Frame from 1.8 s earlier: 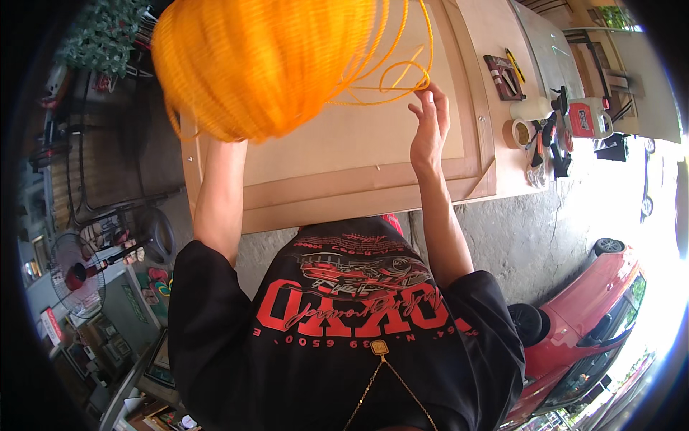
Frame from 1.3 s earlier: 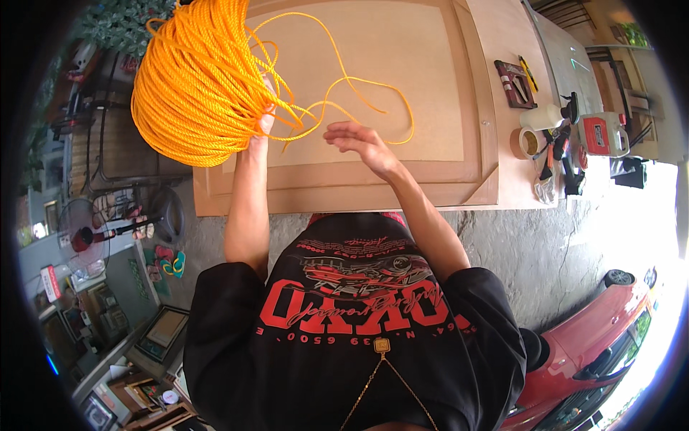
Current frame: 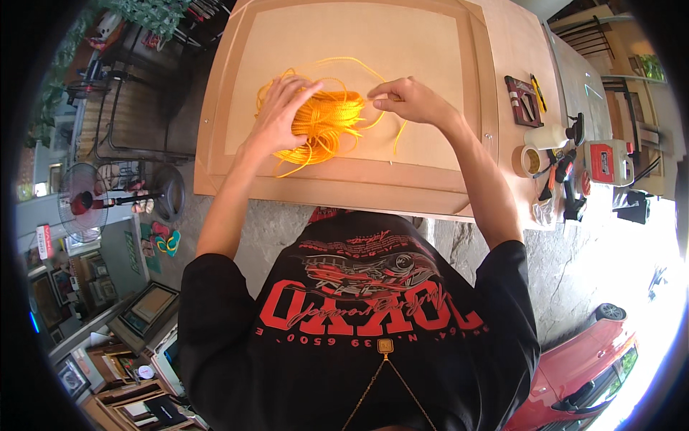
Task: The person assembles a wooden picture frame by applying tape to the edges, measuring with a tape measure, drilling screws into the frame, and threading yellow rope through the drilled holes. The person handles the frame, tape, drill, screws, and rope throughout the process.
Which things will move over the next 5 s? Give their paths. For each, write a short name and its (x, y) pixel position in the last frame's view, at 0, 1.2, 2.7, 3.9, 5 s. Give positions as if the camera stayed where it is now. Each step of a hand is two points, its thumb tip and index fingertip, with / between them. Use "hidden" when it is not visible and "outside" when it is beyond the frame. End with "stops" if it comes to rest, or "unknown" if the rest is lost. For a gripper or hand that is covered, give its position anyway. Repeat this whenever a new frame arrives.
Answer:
coil of yellow rope: (318, 122) (299, 127) (309, 129) (291, 113) (296, 115)
left hand: (303, 133)/(321, 89) (262, 88)/(266, 80) (250, 102)/(261, 83) (183, 68)/(193, 67) (273, 105)/(277, 92)
right hand: (379, 102)/(375, 99) (333, 96)/(334, 82) (299, 95)/(316, 95) (433, 196)/(448, 196) (297, 138)/(306, 145)

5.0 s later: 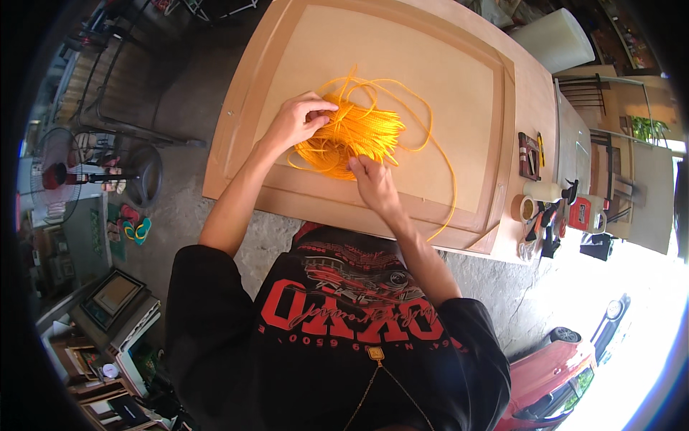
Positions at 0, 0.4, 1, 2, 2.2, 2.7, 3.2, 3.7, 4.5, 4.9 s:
left hand: (324, 119)/(333, 107) (315, 94)/(315, 90) (217, 72)/(223, 71) (219, 34)/(221, 43) (143, 78)/(159, 78) (184, 122)/(173, 128) (235, 72)/(239, 74) (292, 117)/(285, 111) (286, 110)/(279, 106) (284, 104)/(277, 85)
right hand: (350, 162)/(352, 170) (341, 139)/(350, 148) (555, 269)/(558, 262) (463, 247)/(459, 241) (478, 242)/(472, 241) (422, 170)/(418, 168) (394, 171)/(396, 165) (389, 161)/(395, 150) (389, 160)/(393, 150) (423, 163)/(426, 166)

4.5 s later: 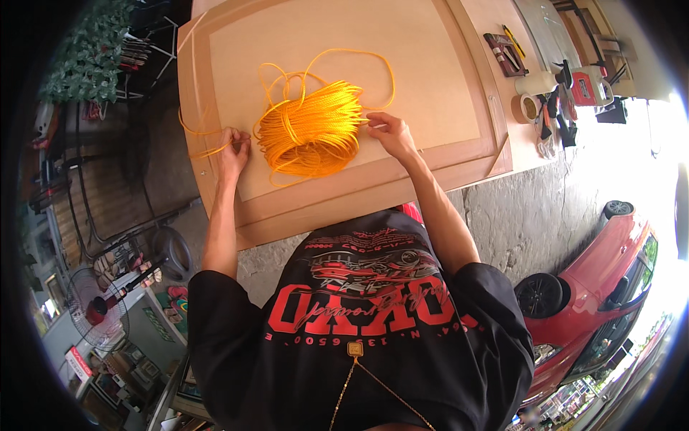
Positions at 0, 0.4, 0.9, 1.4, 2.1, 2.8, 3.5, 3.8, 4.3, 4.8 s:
coil of yellow rope: (309, 129) (310, 130) (320, 128) (316, 109) (330, 53) (364, 57) (383, 63) (363, 49) (335, 33) (328, 34)
left hand: (249, 137)/(240, 138) (243, 135)/(227, 123) (339, 116)/(311, 119) (294, 101)/(276, 75) (529, 250)/(561, 187) (397, 157)/(392, 146) (508, 202)/(511, 195) (501, 183)/(506, 191) (448, 118)/(449, 115) (440, 111)/(442, 118)
right hand: (368, 128)/(368, 116) (400, 119)/(404, 119) (535, 115)/(549, 114) (626, 317)/(627, 316) (537, 182)/(543, 178) (542, 186)/(545, 179) (509, 248)/(503, 241) (517, 200)/(513, 192) (456, 104)/(455, 105) (441, 108)/(439, 105)

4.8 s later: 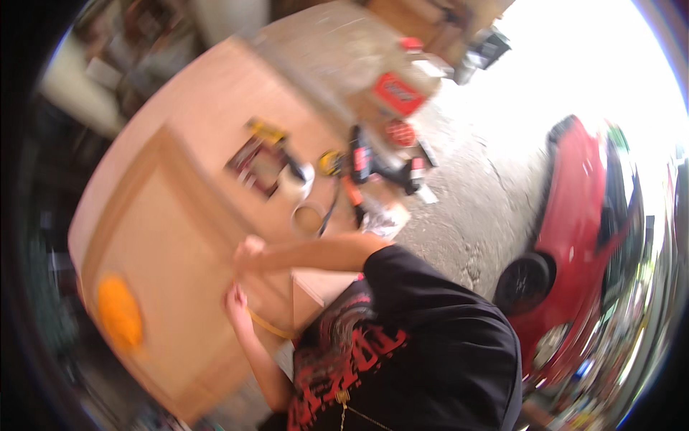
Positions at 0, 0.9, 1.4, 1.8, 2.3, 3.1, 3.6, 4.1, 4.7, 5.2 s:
coil of yellow rope: (119, 312) (127, 325) (128, 327) (130, 332) (131, 331) (132, 331) (130, 329) (129, 327) stops
left hand: (231, 284)/(234, 292) (252, 259)/(252, 261) (257, 247)/(254, 247) (262, 245)/(257, 246) (256, 253)/(257, 254) (254, 255)/(255, 256) (255, 248)/(255, 247) (246, 246)/(249, 252) (254, 259)/(257, 260) (252, 261)/(256, 264)
right hand: (246, 263)/(244, 259) (258, 247)/(255, 245) (258, 240)/(252, 241) (247, 257)/(247, 264) (251, 249)/(248, 246) (262, 244)/(255, 245) (258, 240)/(260, 237) (256, 252)/(253, 245) (253, 248)/(253, 242) (255, 246)/(254, 243)

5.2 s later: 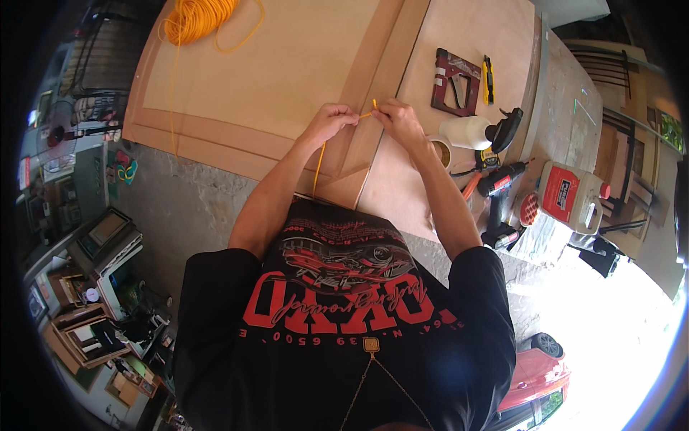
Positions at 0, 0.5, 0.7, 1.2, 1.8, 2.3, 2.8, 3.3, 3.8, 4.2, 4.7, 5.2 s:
coil of yellow rope: (199, 16) (200, 16) (199, 17) (202, 11) (202, 11) (205, 7) (207, 4) (208, 4) (207, 5) stops
left hand: (356, 116)/(356, 122) (359, 113)/(356, 124) (366, 108)/(359, 114) (364, 113)/(363, 121) (367, 118)/(367, 115) (364, 116)/(366, 115) (367, 116)/(373, 115) (369, 113)/(365, 112) (368, 111)/(363, 109) (372, 115)/(373, 108) (344, 108)/(350, 99) (350, 112)/(346, 118)
right hand: (374, 113)/(376, 110) (372, 111)/(374, 109) (375, 108)/(378, 108) (380, 106)/(380, 110) (384, 99)/(383, 93) (383, 96)/(381, 95) (383, 98)/(380, 96) (376, 115)/(379, 114) (376, 113)/(368, 107) (380, 117)/(379, 107) (365, 111)/(362, 112) (371, 118)/(370, 114)

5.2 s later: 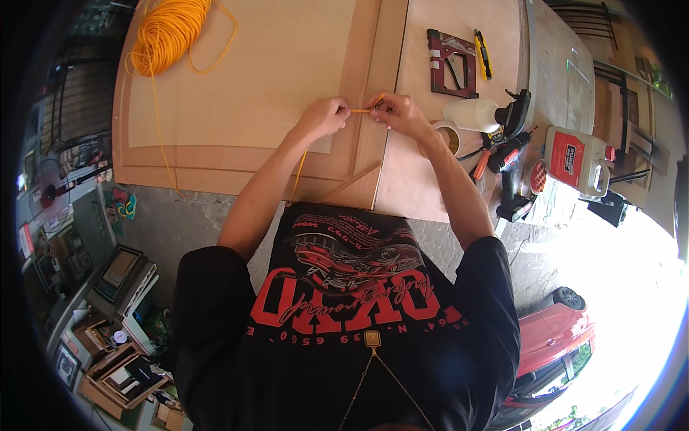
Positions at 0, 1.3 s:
left hand: (348, 110)/(344, 115) (363, 103)/(359, 100)
right hand: (372, 112)/(370, 109) (375, 97)/(373, 93)

